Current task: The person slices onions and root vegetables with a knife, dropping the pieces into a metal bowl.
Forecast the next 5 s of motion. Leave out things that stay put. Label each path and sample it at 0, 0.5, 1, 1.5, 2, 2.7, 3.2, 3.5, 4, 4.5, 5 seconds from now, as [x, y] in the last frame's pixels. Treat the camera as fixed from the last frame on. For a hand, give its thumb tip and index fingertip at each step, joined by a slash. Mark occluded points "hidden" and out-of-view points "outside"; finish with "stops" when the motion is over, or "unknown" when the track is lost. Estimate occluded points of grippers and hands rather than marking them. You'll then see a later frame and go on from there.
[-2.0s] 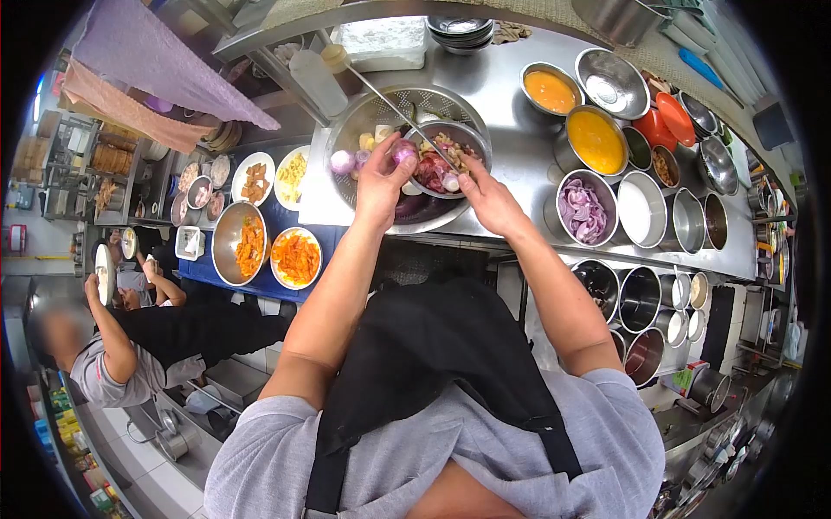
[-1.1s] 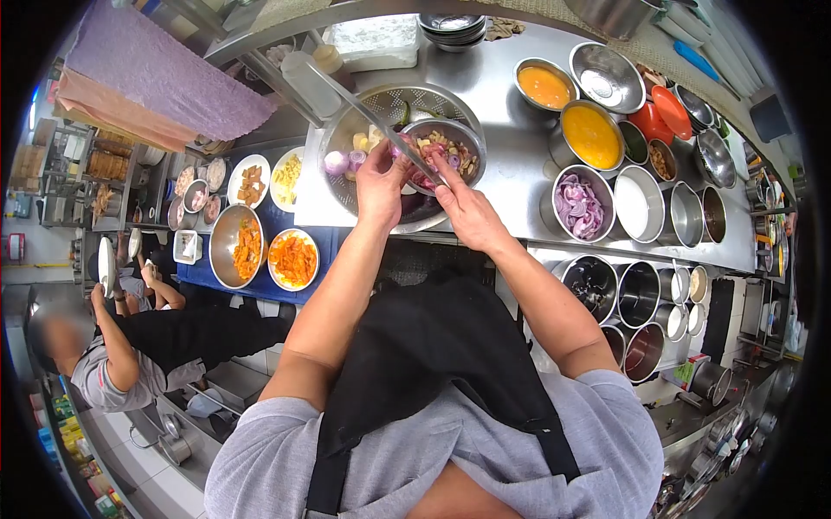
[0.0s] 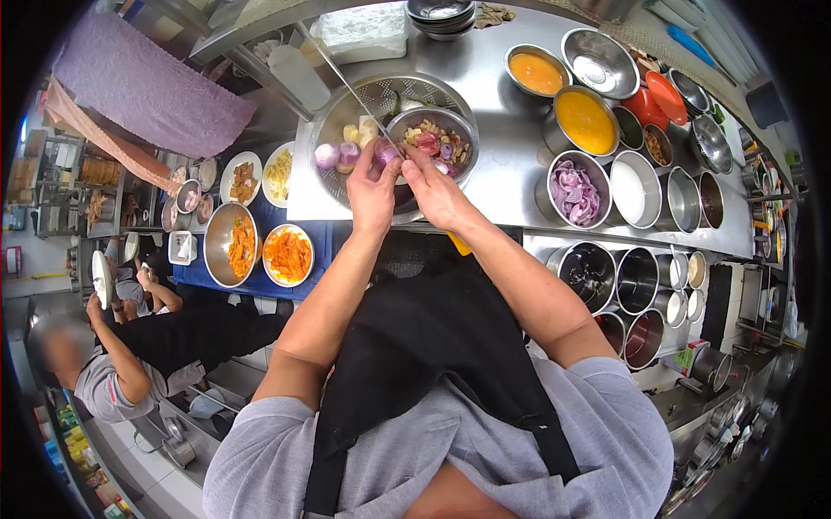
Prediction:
yellow-handled chef's knife: [379, 127] [370, 127] [401, 122] [436, 128] [447, 124] [442, 124] [437, 123] [425, 116] [419, 119] [425, 117] [409, 118]
red onion: [387, 154] [385, 160] [406, 174] [401, 184] [405, 179] [411, 182] [411, 177] [420, 180] [418, 172] [393, 156] [401, 155]
left hand: [396, 156]/[381, 138] [390, 159]/[387, 147] [399, 180]/[410, 156] [380, 183]/[406, 158] [417, 164]/[419, 159] [433, 150]/[435, 153] [429, 144]/[430, 146] [431, 147]/[436, 146] [425, 137]/[426, 121] [377, 133]/[396, 137] [413, 163]/[400, 142]
right hand: [405, 162]/[408, 144] [397, 167]/[406, 146] [432, 152]/[421, 156] [464, 136]/[438, 165] [476, 131]/[443, 156] [475, 133]/[440, 163] [465, 132]/[439, 160] [440, 142]/[438, 131] [436, 148]/[433, 139] [449, 153]/[445, 151] [437, 168]/[439, 136]

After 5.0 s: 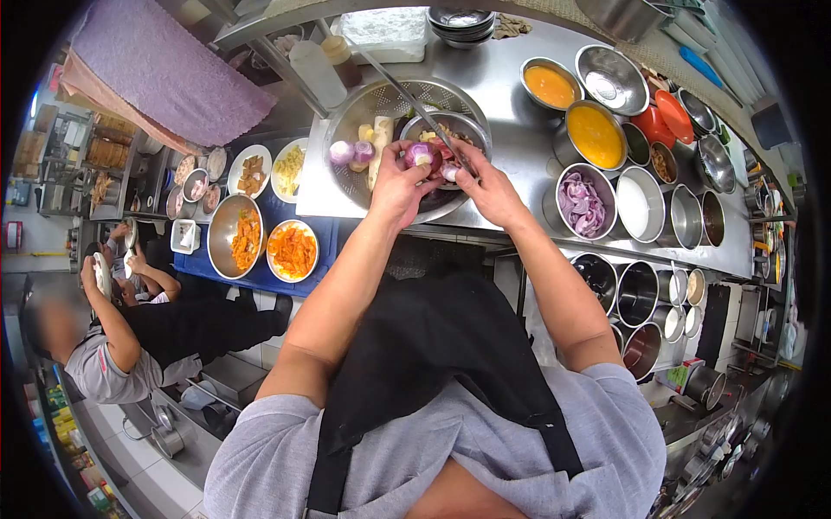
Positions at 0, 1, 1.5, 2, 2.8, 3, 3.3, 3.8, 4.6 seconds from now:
yellow-handled chef's knife: [428, 121] [401, 138] [412, 130] [400, 129] [408, 116] [417, 119] [426, 114] [401, 125] [392, 134]
red onion: [418, 156] [414, 142] [420, 154] [418, 146] [421, 158] [422, 160] [410, 152] [401, 145] [403, 157]
left hand: [430, 165]/[417, 144] [420, 152]/[410, 131] [430, 162]/[421, 139] [422, 153]/[417, 133] [419, 168]/[423, 143] [418, 167]/[425, 139] [413, 155]/[413, 132] [417, 142]/[406, 132] [419, 148]/[422, 137]
right hand: [453, 171]/[456, 140] [447, 186]/[446, 152] [442, 170]/[444, 137] [439, 174]/[442, 140] [442, 151]/[435, 142] [444, 143]/[440, 140] [453, 140]/[461, 131] [435, 161]/[446, 133] [435, 171]/[436, 137]

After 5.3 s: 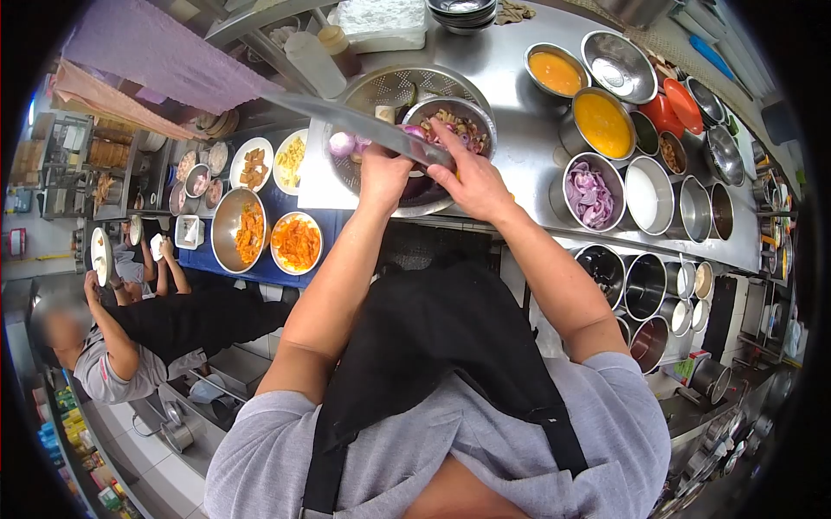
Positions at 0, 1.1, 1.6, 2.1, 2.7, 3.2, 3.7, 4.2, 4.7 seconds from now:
yellow-handled chef's knife: [392, 138] [392, 132] [395, 123] [413, 117] [384, 127] [426, 116] [423, 111] [450, 103] [492, 123]
red onion: [410, 138] [403, 151] [408, 159] [411, 154] [392, 153] [410, 145] [397, 143] [334, 118] [359, 130]
left hand: [418, 144]/[414, 131] [418, 152]/[416, 136] [413, 161]/[409, 138] [414, 153]/[403, 139] [420, 153]/[398, 133] [401, 147]/[395, 129] [388, 148]/[395, 124] [342, 123]/[326, 98] [450, 148]/[458, 110]
right hand: [430, 169]/[437, 121] [434, 169]/[437, 125] [436, 165]/[433, 140] [442, 158]/[452, 123] [427, 171]/[430, 138] [450, 140]/[431, 133] [460, 144]/[461, 120] [482, 151]/[488, 132] [508, 164]/[514, 146]

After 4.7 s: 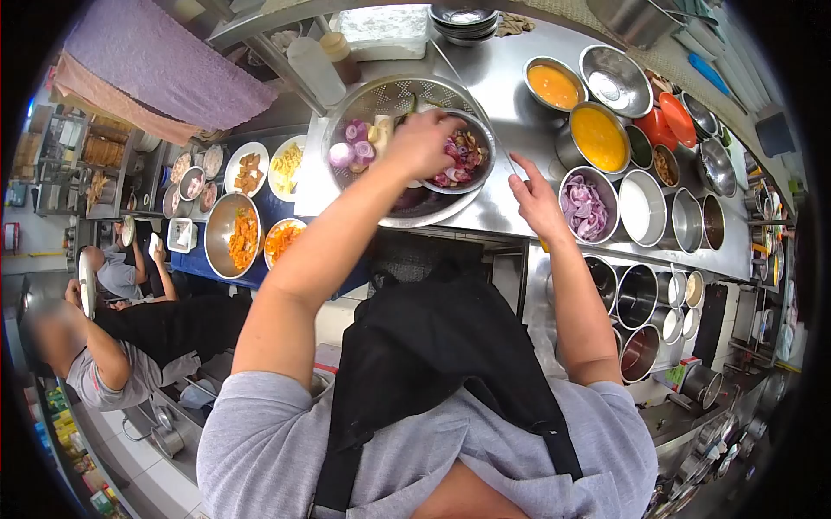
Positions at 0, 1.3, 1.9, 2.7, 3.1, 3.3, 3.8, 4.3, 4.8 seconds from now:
yellow-handled chef's knife: [493, 138] [503, 108] stops
small metal bowl of peels: [457, 153] [457, 153] [459, 145] [534, 136] [509, 163] [501, 168] [503, 201] [522, 197] [463, 130]
piece of ginger root: hidden hidden hidden [445, 131] [445, 131] [445, 131] [446, 127] [409, 110] [330, 168]
left hand: [450, 161]/[459, 123] [376, 182]/[375, 172] [383, 182]/[381, 170] [382, 183]/[381, 165] [387, 181]/[385, 166] [386, 184]/[382, 164] [463, 114]/[462, 104] [416, 115]/[411, 97] [319, 155]/[325, 150]
right hand: [507, 178]/[513, 159] [515, 173]/[535, 150] [483, 184]/[488, 173] [543, 174]/[548, 168] [518, 203]/[525, 195] [514, 211]/[519, 202] [523, 251]/[524, 238] [537, 249]/[541, 237] [504, 159]/[505, 128]

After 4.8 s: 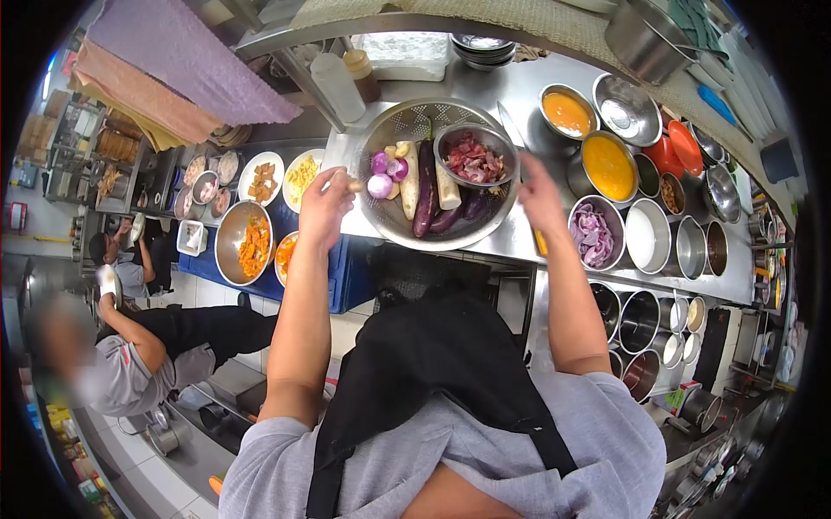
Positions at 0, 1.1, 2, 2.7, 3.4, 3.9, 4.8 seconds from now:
yellow-handled chef's knife: [515, 136] [509, 187] [491, 169] [476, 164] [470, 160] stops
piece of ginger root: [348, 186] [459, 144] [471, 159] [453, 159] [426, 134] [427, 135] [434, 132]
left hand: [341, 174]/[346, 169] [466, 142]/[457, 142] [480, 158]/[473, 157] [456, 152]/[462, 153] [438, 130]/[434, 129] stops
right hand: [518, 187]/[520, 157] [527, 257]/[530, 235] [510, 223]/[509, 211] [515, 230]/[505, 191] [512, 229]/[502, 187] [507, 235]/[496, 191] [517, 231]/[500, 186]

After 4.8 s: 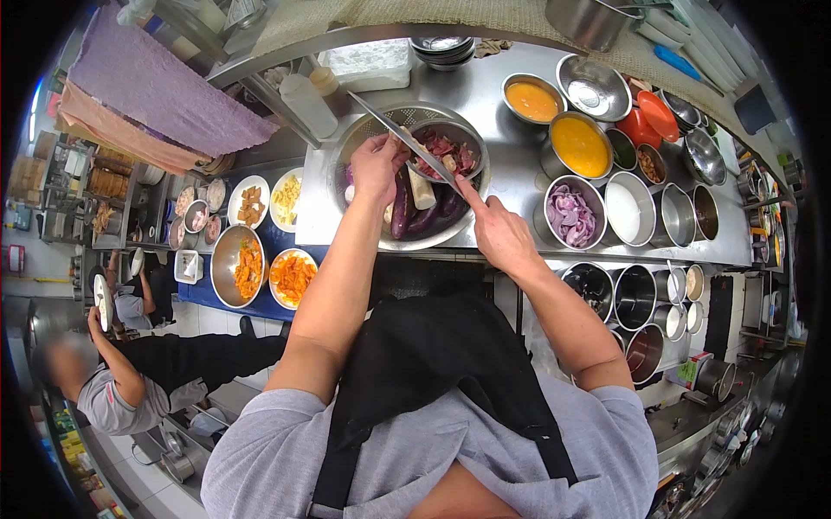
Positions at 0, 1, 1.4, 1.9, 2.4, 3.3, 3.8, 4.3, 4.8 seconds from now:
yellow-handled chef's knife: [426, 158] [424, 155] [422, 159] [442, 150] [425, 159] [432, 155] [426, 158] [437, 151] [424, 160]
left hand: [395, 131]/[397, 132] [399, 133]/[400, 127] [401, 138]/[399, 129] [408, 146]/[410, 134] [398, 137]/[394, 131] [410, 139]/[410, 127] [406, 141]/[405, 136] stops
right hand: [486, 218]/[464, 176] [473, 220]/[459, 176] [477, 226]/[459, 184] [477, 209]/[467, 167] [487, 224]/[466, 182] [495, 223]/[475, 180] [484, 222]/[465, 179] [473, 206]/[463, 163] [482, 226]/[462, 181]

